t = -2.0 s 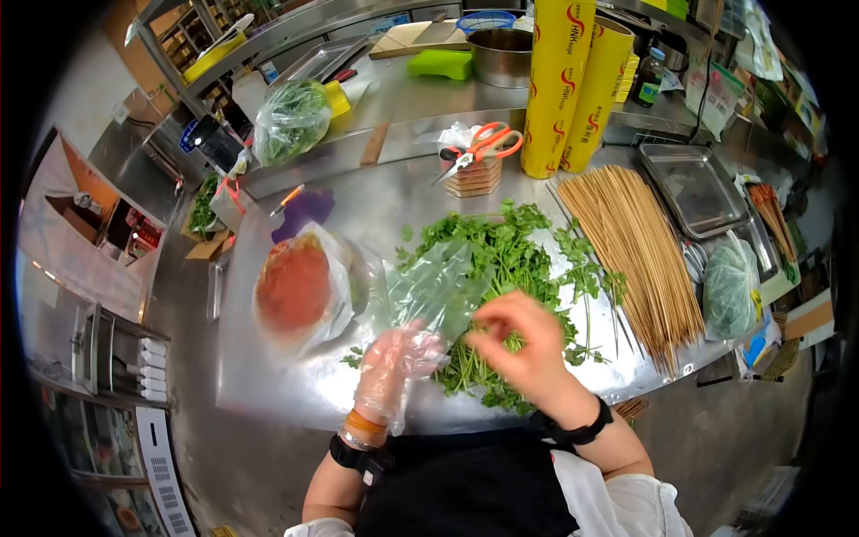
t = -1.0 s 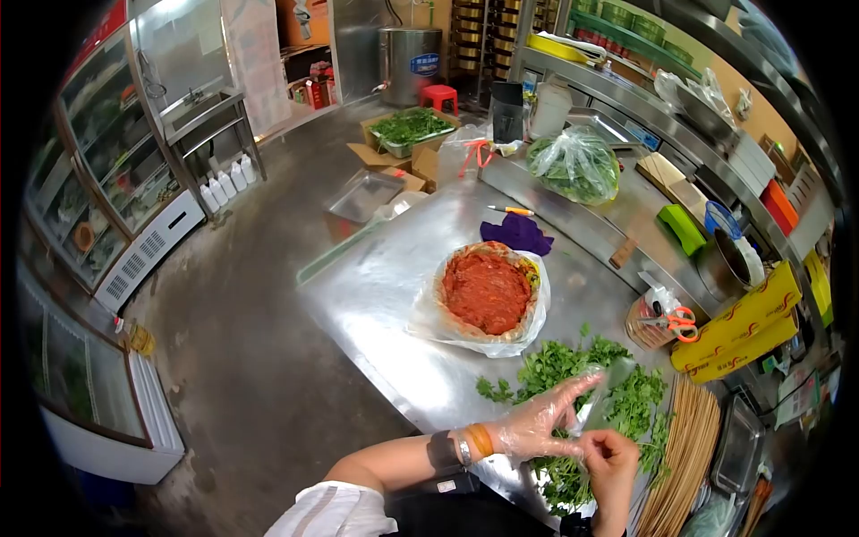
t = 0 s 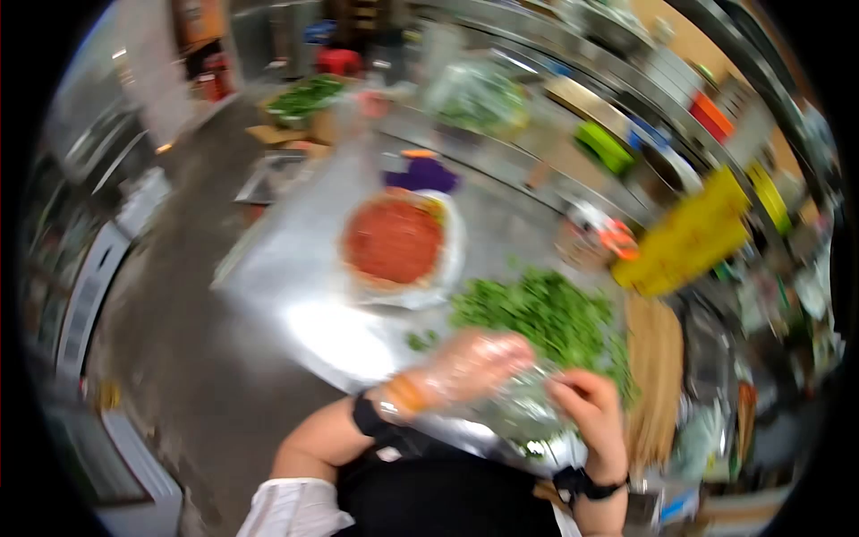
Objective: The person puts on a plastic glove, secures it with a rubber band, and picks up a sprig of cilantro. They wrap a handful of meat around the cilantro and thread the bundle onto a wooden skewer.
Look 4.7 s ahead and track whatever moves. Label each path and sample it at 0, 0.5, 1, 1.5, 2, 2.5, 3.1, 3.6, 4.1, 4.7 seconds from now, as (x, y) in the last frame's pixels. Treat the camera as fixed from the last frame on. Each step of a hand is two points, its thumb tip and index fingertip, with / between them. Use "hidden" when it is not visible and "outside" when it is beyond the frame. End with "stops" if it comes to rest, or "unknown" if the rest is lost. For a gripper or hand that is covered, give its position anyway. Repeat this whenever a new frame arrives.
clear plastic glove: (523, 403) (552, 395) (557, 373) (540, 369) (528, 395) (543, 341) (532, 335) (516, 330) (497, 319) (503, 325)
left hand: (525, 363)/(527, 358) (554, 361)/(549, 359) (542, 322)/(540, 293) (522, 358)/(515, 356) (512, 400)/(523, 389) (534, 374)/(549, 331) (516, 305)/(531, 284) (517, 279)/(526, 275) (523, 278)/(514, 255) (536, 288)/(528, 272)
right hand: (552, 387)/(552, 388) (581, 382)/(575, 382) (587, 377)/(591, 378) (579, 364)/(587, 366) (549, 369)/(555, 370) (537, 388)/(549, 389) (523, 393)/(535, 393) (543, 379)/(557, 377) (502, 398)/(511, 392) (508, 396)/(512, 397)

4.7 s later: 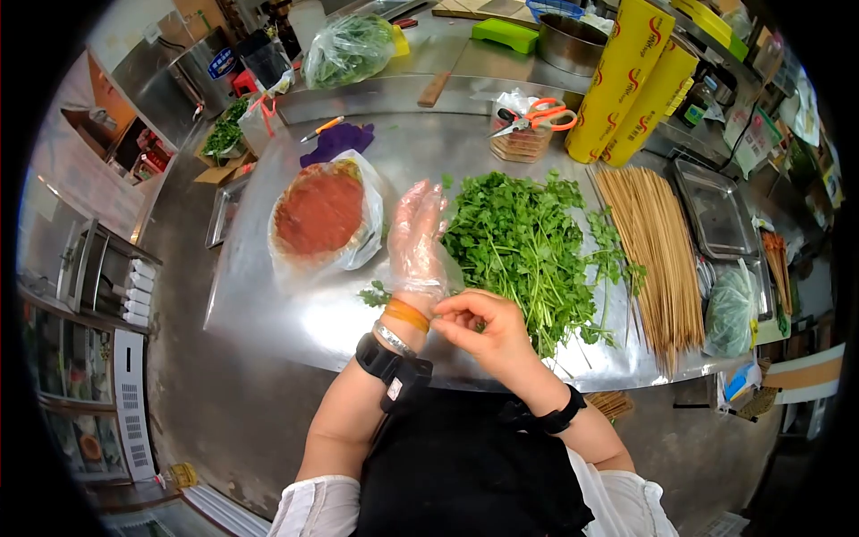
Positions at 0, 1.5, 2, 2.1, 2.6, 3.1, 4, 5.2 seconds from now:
clear plastic glove: (419, 248) (399, 260) (422, 270) (411, 265) (428, 262) (409, 258) (300, 272) (361, 319)
bag-lined bowl of red marinated meat: (319, 212) (319, 212) (319, 212) (319, 212) (319, 212) (319, 212) (319, 213) (389, 269)
left hand: (430, 198)/(427, 185) (315, 211)/(404, 160) (382, 217)/(429, 194) (369, 208)/(416, 190) (468, 234)/(463, 216) (389, 204)/(428, 186) (321, 270)/(321, 254) (376, 300)/(370, 271)
right hand: (439, 323)/(445, 322) (475, 350)/(464, 338) (444, 333)/(468, 319) (442, 346)/(462, 346) (439, 328)/(447, 307) (456, 326)/(454, 299) (471, 354)/(474, 345) (577, 262)/(583, 242)

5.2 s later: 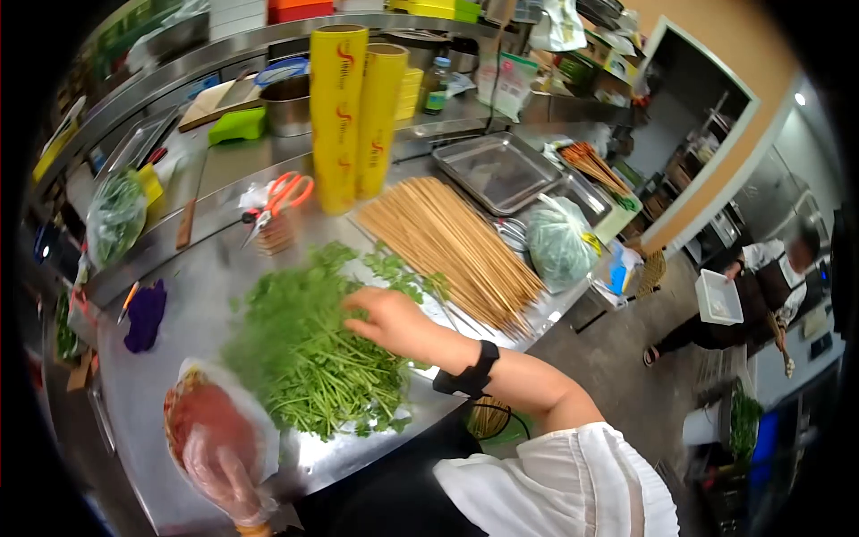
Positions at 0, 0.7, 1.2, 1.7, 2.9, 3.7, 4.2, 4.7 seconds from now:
clear plastic glove: (221, 473) (252, 436) hidden hidden (231, 501) (277, 438) (296, 428) (296, 427)
bag-lined bowl of red marinated meat: (215, 423) (234, 409) (254, 406) (239, 416) (184, 439) (238, 408) stops
pile of wooden skewers: (450, 248) (433, 254) (422, 266) (422, 266) (422, 266) (421, 272) (415, 276) (415, 276)
knotted plastic bag of greens: (560, 243) (560, 243) (568, 237) (605, 245) (152, 296) stops
gray-handled scissors: (507, 230) (507, 230) (507, 230) (507, 230) (507, 230) (507, 230) (507, 230) (441, 221)
left hand: (221, 453)/(202, 433) (266, 437)/(256, 423) (284, 446)/(270, 428) (268, 451)/(258, 434) (236, 480)/(231, 473) (291, 442)/(283, 424) (310, 429)/(306, 414) (314, 428)/(309, 413)
right hand: (351, 325)/(348, 303) (455, 273)/(479, 244) (534, 242)/(565, 210) (630, 267)/(623, 255) (238, 309)/(229, 301) (468, 278)/(463, 261) (490, 247)/(487, 239) (442, 246)/(447, 237)

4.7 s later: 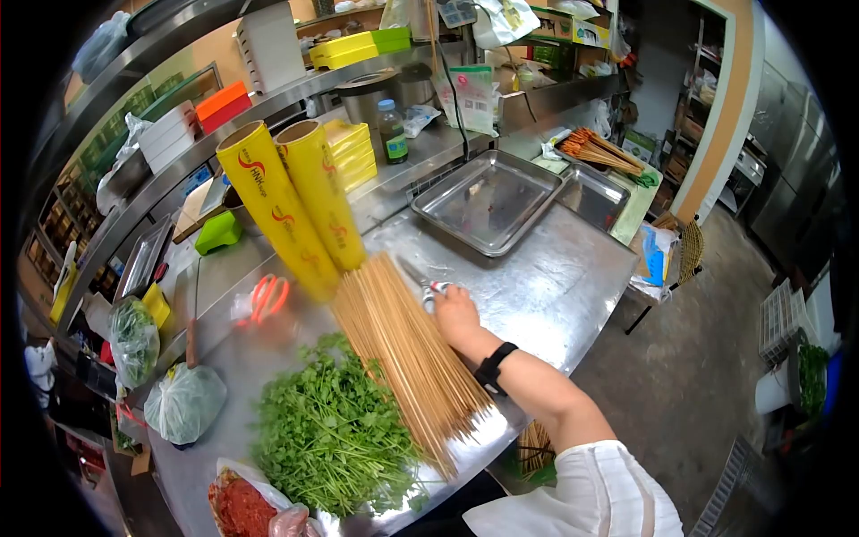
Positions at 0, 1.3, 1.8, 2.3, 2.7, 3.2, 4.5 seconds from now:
clear plastic glove: (293, 524) outside outside outside outside outside outside
bag-lined bowl of red marinated meat: (247, 507) (236, 519) (230, 526) (234, 520) (235, 520) (243, 524) (243, 524)
gray-handled scissors: (427, 285) (437, 304) hidden hidden hidden hidden hidden
rectangular steel tray: (489, 200) (519, 269) (427, 340) stops
cilantro sprig: hidden hidden hidden (277, 369) (267, 387) (263, 499) (263, 533)
left hand: (310, 523)/(301, 513) outside/(289, 531) outside/(271, 531) outside outside outside/(246, 527) outside
right hand: (434, 310)/(440, 299) (491, 341)/(500, 335) (410, 368)/(409, 359) (296, 394)/(300, 393) (292, 417)/(283, 408) (264, 509)/(253, 501) (272, 532)/(260, 526)

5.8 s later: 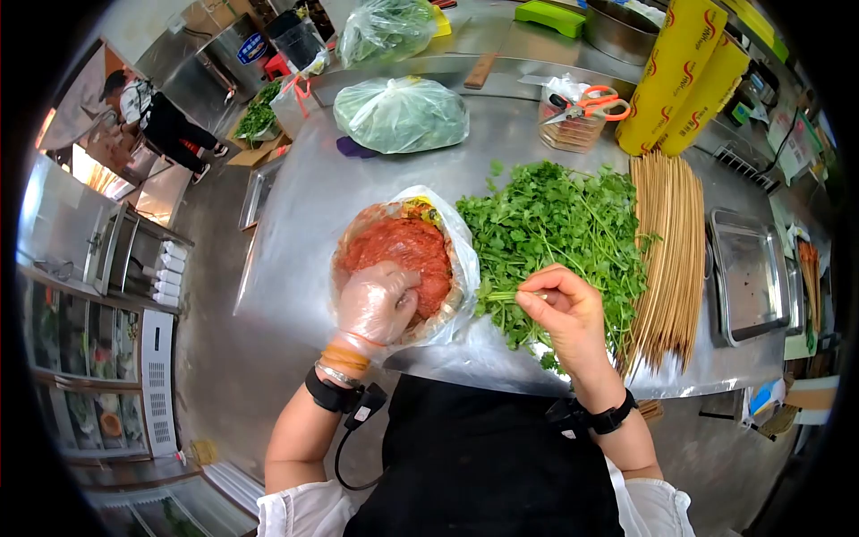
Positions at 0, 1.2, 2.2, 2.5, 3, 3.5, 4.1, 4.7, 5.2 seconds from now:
clear plastic glove: (373, 306) (346, 302) (392, 363) (356, 345) (379, 338) (391, 349) (389, 341) (397, 334) (366, 343)
cilantro sprig: (507, 295) (490, 309) (482, 314) (476, 306) (417, 339) (443, 317) (431, 309) (426, 271) (408, 309)
piece of red marinated meat: hidden (385, 281) (421, 325) (397, 317) (414, 318) (435, 333) (427, 329) (429, 293) (404, 319)
pair of wooden skewers: hidden hidden hidden hidden hidden hidden hidden (582, 260) (546, 308)
left hand: (410, 292)/(414, 283) (375, 267)/(382, 266) (426, 331)/(428, 319) (393, 324)/(398, 304) (410, 299)/(427, 293) (426, 319)/(428, 301) (414, 317)/(413, 295) (408, 294)/(403, 269) (403, 315)/(406, 291)
right hand: (521, 300)/(525, 290) (507, 310)/(508, 301) (499, 311)/(506, 301) (500, 302)/(505, 292) (439, 343)/(434, 329) (495, 306)/(496, 288) (690, 258)/(691, 270) (575, 265)/(570, 260) (501, 298)/(479, 318)

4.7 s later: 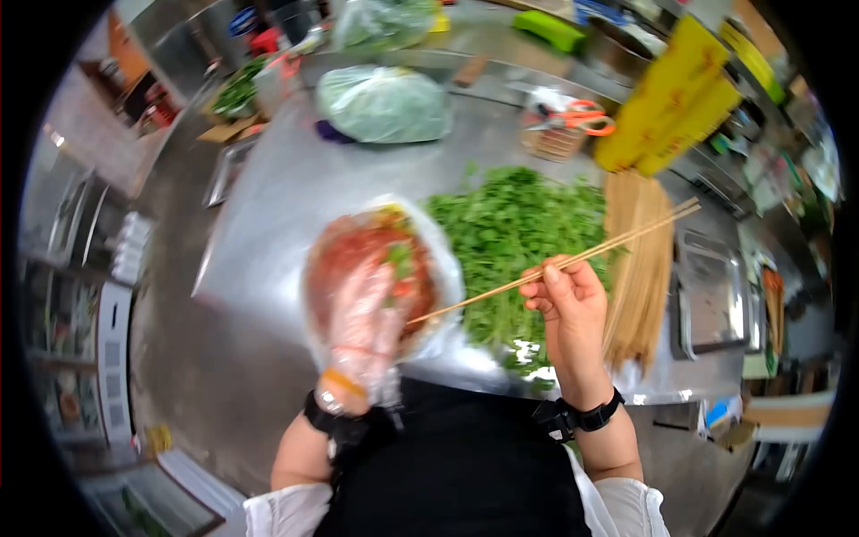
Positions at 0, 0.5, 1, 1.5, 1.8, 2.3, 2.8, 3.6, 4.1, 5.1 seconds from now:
clear plastic glove: (365, 325) (333, 332) (335, 341) (341, 343) (338, 333) (339, 338) (336, 343) (336, 338) (345, 340) (353, 341)
cilantro sprig: (399, 262) (378, 299) (386, 310) (395, 301) (375, 279) (360, 274) (359, 278) (359, 275) (369, 276) (370, 270)
piece of red marinated meat: (400, 285) (373, 310) (379, 315) (389, 314) (371, 293) (358, 288) (356, 292) (357, 291) (367, 290) (367, 285)
pair of wooden skewers: (557, 264) (523, 307) (518, 274) (542, 256) (540, 299) (555, 325) (557, 326) (591, 285) (547, 333) (532, 394)
left hand: (379, 284)/(375, 259) (372, 305)/(377, 281) (378, 321)/(381, 292) (375, 311)/(386, 296) (352, 291)/(360, 270) (340, 288)/(347, 266) (340, 295)/(344, 270) (341, 292)/(343, 269) (348, 295)/(354, 270) (349, 293)/(357, 269)
right hand: (550, 269)/(545, 263) (479, 294)/(454, 313) (499, 254)/(473, 275) (494, 246)/(471, 267) (518, 271)/(483, 286) (516, 299)/(483, 302) (520, 296)/(484, 299) (556, 251)/(529, 254) (513, 308)/(479, 307) (464, 350)/(447, 343)

